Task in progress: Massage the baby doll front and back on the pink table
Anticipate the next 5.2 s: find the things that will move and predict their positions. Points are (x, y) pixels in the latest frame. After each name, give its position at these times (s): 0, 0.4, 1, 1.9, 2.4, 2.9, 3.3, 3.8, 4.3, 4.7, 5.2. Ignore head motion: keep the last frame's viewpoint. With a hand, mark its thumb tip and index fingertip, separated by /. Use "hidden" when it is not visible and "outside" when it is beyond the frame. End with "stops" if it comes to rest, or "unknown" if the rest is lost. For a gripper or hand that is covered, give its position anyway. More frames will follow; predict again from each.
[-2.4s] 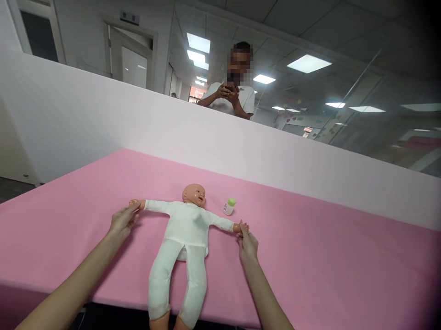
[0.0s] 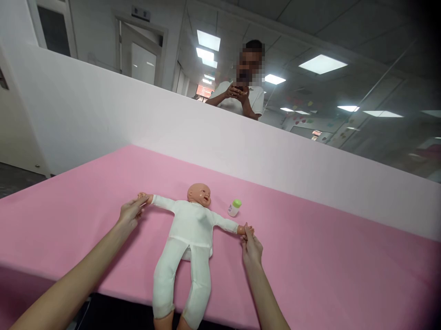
left hand: (151, 196)/(145, 201) (181, 206)/(179, 205) (163, 196)/(158, 196) (188, 221)/(187, 223) (151, 199)/(140, 204) (151, 197)/(139, 200) (226, 195)/(229, 205) (213, 203)/(219, 209) (210, 189)/(223, 188) (175, 197)/(194, 183) (185, 195)/(203, 191)
right hand: (245, 223)/(246, 230) (219, 223)/(221, 223) (240, 218)/(242, 223) (203, 236)/(200, 234) (243, 221)/(249, 233) (246, 225)/(256, 236) (249, 209)/(245, 211) (236, 209)/(234, 202) (203, 205)/(212, 187) (175, 216)/(194, 193) (182, 220)/(191, 197)

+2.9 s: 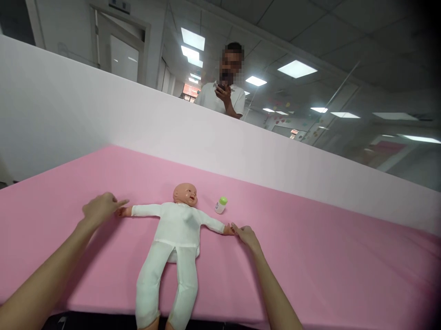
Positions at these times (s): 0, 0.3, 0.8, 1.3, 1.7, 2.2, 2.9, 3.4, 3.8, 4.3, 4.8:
left hand: (135, 199)/(121, 204) (212, 193)/(216, 203) (199, 202)/(206, 207) (196, 188)/(209, 186) (158, 197)/(179, 182) (169, 195)/(189, 190) (164, 217)/(158, 204) (176, 212)/(171, 197) (178, 219)/(174, 206) (160, 213)/(154, 201) (176, 218)/(170, 207)
right hand: (233, 221)/(241, 231) (235, 205)/(231, 207) (222, 206)/(221, 199) (188, 204)/(198, 185) (158, 218)/(178, 192) (166, 221)/(175, 197) (202, 225)/(209, 216) (195, 214)/(203, 202) (188, 219)/(193, 210) (205, 220)/(213, 212) (194, 220)/(198, 212)

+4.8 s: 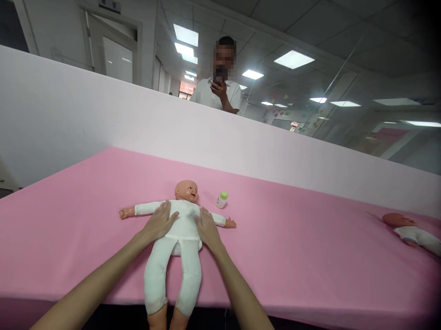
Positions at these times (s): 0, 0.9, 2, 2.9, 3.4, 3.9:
left hand: (178, 214)/(172, 204) (134, 210)/(124, 219) (176, 189)/(169, 188) (150, 240)/(152, 240) (173, 178)/(170, 179) (171, 181)/(168, 181)

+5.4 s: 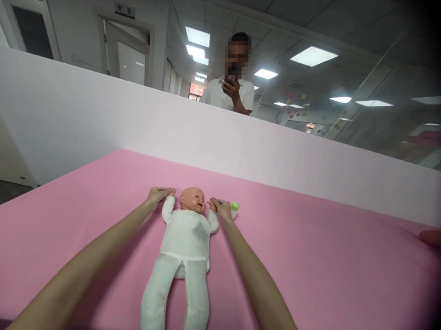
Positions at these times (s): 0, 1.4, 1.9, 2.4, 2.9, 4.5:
left hand: (177, 190)/(172, 192) (180, 196)/(173, 198) (156, 233)/(161, 228) (165, 211)/(167, 207) (180, 196)/(170, 200) (179, 197)/(171, 199)
right hand: (212, 198)/(210, 202) (209, 200)/(210, 208) (218, 246)/(213, 241) (220, 221)/(215, 220) unknown

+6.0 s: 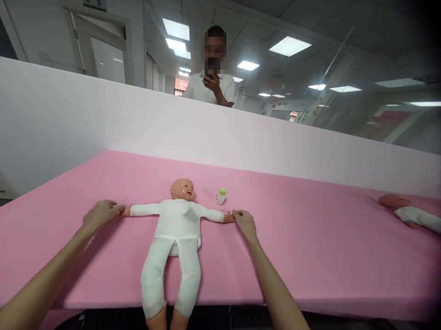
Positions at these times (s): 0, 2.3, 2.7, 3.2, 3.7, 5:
right hand: (233, 210)/(233, 217) (152, 225)/(169, 192) (174, 231)/(174, 211) (182, 214)/(188, 202) (181, 233)/(181, 215) (179, 228)/(178, 210)

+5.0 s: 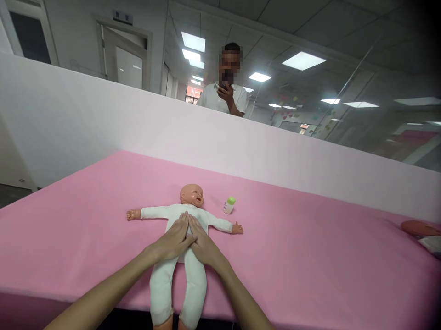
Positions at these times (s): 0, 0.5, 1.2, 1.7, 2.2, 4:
left hand: (196, 234)/(192, 215) (183, 221)/(175, 208) (197, 225)/(190, 210) (178, 231)/(174, 215) (197, 231)/(192, 213) unknown
right hand: (188, 235)/(187, 216) (196, 222)/(202, 212) (188, 225)/(189, 210) (201, 230)/(204, 218) (187, 230)/(189, 213) (240, 215)/(238, 218)

